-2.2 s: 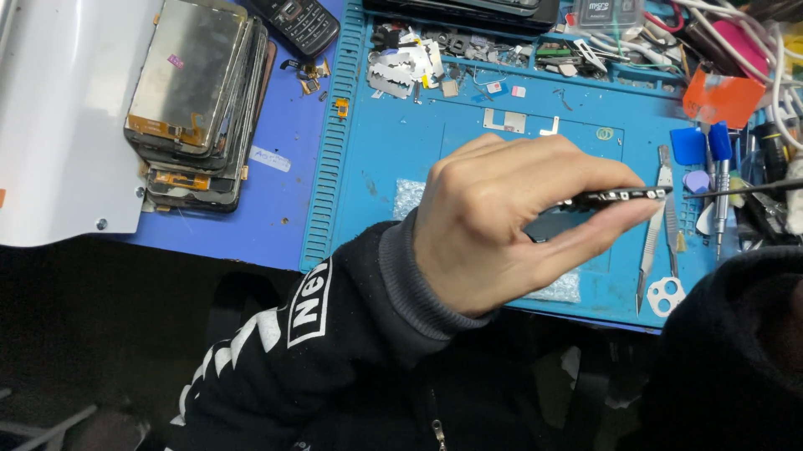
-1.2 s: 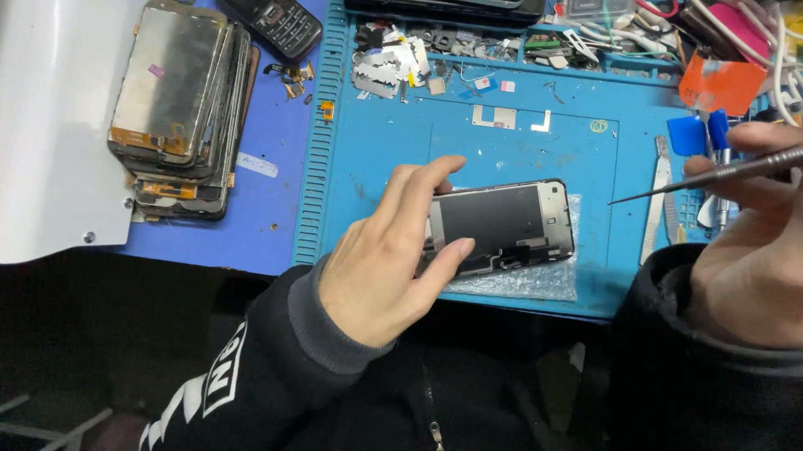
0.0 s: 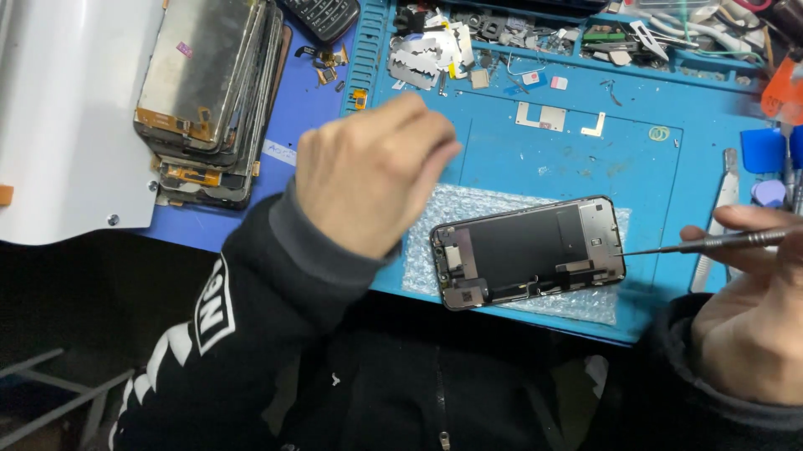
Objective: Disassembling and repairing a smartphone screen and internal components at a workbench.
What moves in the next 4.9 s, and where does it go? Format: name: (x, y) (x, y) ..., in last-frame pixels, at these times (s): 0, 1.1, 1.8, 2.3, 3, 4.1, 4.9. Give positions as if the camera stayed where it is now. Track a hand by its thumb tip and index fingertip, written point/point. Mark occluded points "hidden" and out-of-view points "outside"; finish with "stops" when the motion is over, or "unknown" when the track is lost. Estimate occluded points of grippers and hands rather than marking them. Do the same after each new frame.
smartphone screen assembly with metal backplate: (528, 253) (528, 253) (528, 253) (528, 253) (515, 245) (558, 245) (614, 245)
metal precision screwdriver with red cap: (740, 239) (783, 211) (766, 212) (761, 216) (770, 205) outside outside
left hand: (461, 151)/(445, 150) (479, 66)/(461, 59) (466, 68)/(454, 68) (476, 303)/(438, 201) (480, 314)/(436, 189) (603, 356)/(637, 163) (604, 266)/(636, 225)
right hand: outside/(752, 230) outside outside outside outside outside outside

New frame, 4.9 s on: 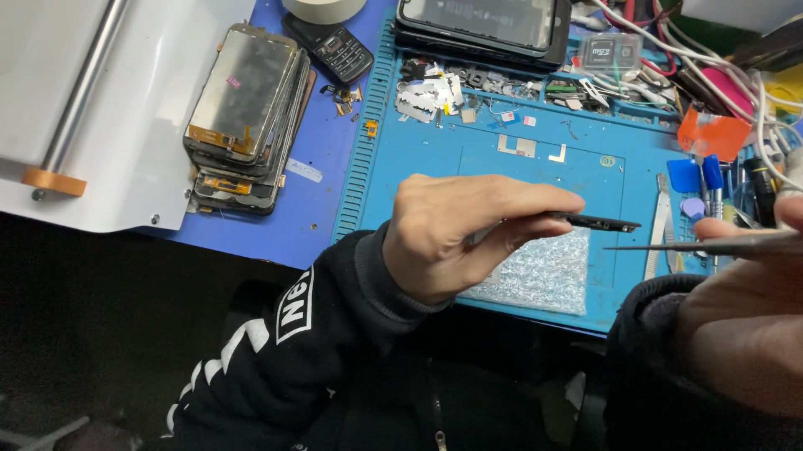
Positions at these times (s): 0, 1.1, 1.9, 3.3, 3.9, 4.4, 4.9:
smartphone screen assembly with metal backplate: (565, 223) (570, 221) (576, 218) (584, 207) (584, 200) (587, 202) (527, 172)
metal precision screwdriver with red cap: (740, 246) (725, 238) (751, 225) outside (769, 193) (787, 198) (798, 201)
left hand: (559, 233)/(574, 198) (572, 229)/(578, 198) (575, 227)/(583, 201) (586, 209)/(595, 184) (590, 207)/(596, 179) (588, 209)/(594, 179) (522, 134)/(525, 95)
right hand: (788, 265)/(744, 241) (771, 249)/(741, 238) outside/(784, 226) outside outside unknown

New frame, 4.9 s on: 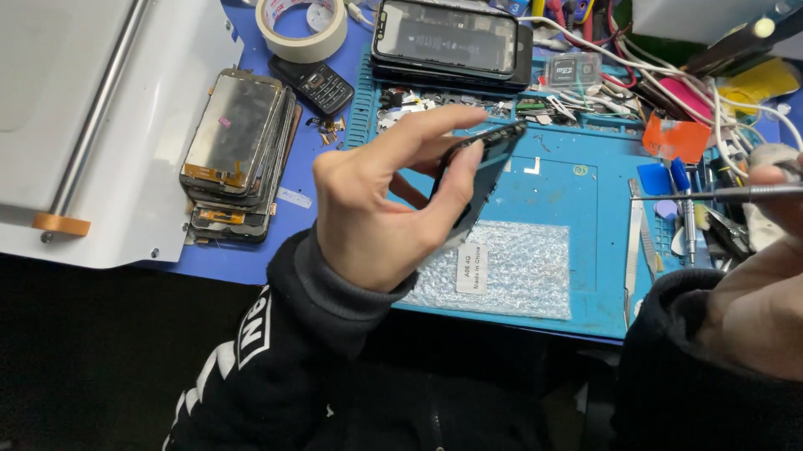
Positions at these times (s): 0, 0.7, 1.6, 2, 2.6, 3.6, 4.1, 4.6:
smartphone screen assembly with metal backplate: (477, 182) (481, 254) (510, 260) (480, 257) stops
metal precision screwdriver with red cap: (747, 193) (732, 203) (649, 218) (644, 221) stops
left hand: (473, 149)/(469, 116) (429, 278)/(438, 222) (539, 252)/(532, 229) (451, 209)/(452, 207) (416, 158)/(424, 156) (388, 196)/(424, 175) (407, 181)/(429, 162) (400, 181)/(431, 155)
right hand: (792, 216)/(768, 198) (750, 193)/(794, 168) (663, 212)/(687, 187) (663, 224)/(684, 188) (670, 226)/(680, 196) (668, 221)/(684, 189) (672, 225)/(688, 193) (671, 225)/(688, 197)

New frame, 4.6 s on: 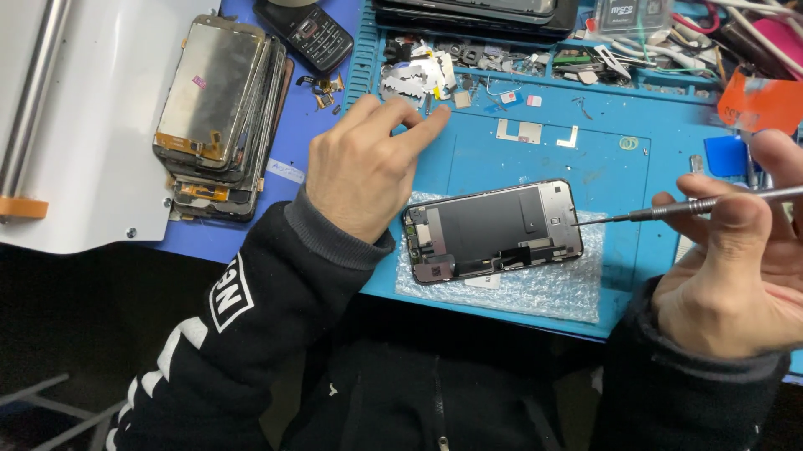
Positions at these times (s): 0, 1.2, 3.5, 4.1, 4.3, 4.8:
smartphone screen assembly with metal backplate: (493, 232) (493, 232) (493, 232) (503, 225) (502, 231) (507, 212)
metal precision screwdriver with red cap: (705, 204) hidden (690, 222) (713, 164) (698, 165) (725, 159)
left hand: (407, 139)/(443, 109) (407, 118)/(409, 109) (424, 196)/(413, 153) (453, 299)/(436, 213) (437, 300)/(436, 227) (447, 242)/(452, 222)

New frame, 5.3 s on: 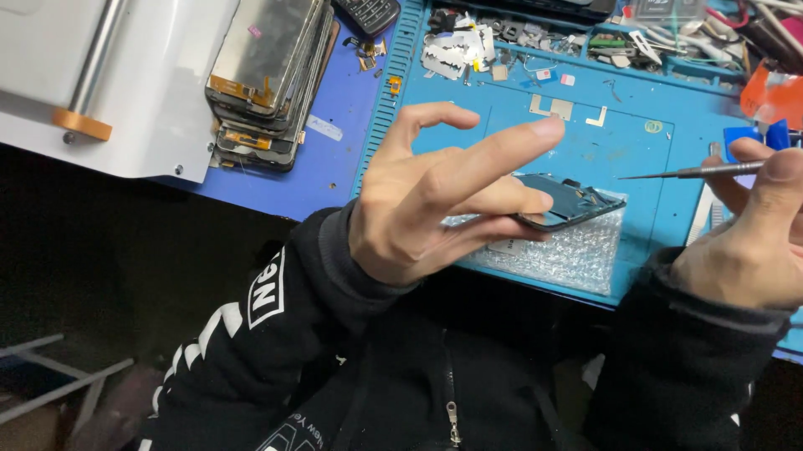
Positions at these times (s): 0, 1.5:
smartphone screen assembly with metal backplate: (552, 203) (527, 177)
left hand: (535, 233)/(521, 167) (477, 201)/(471, 175)

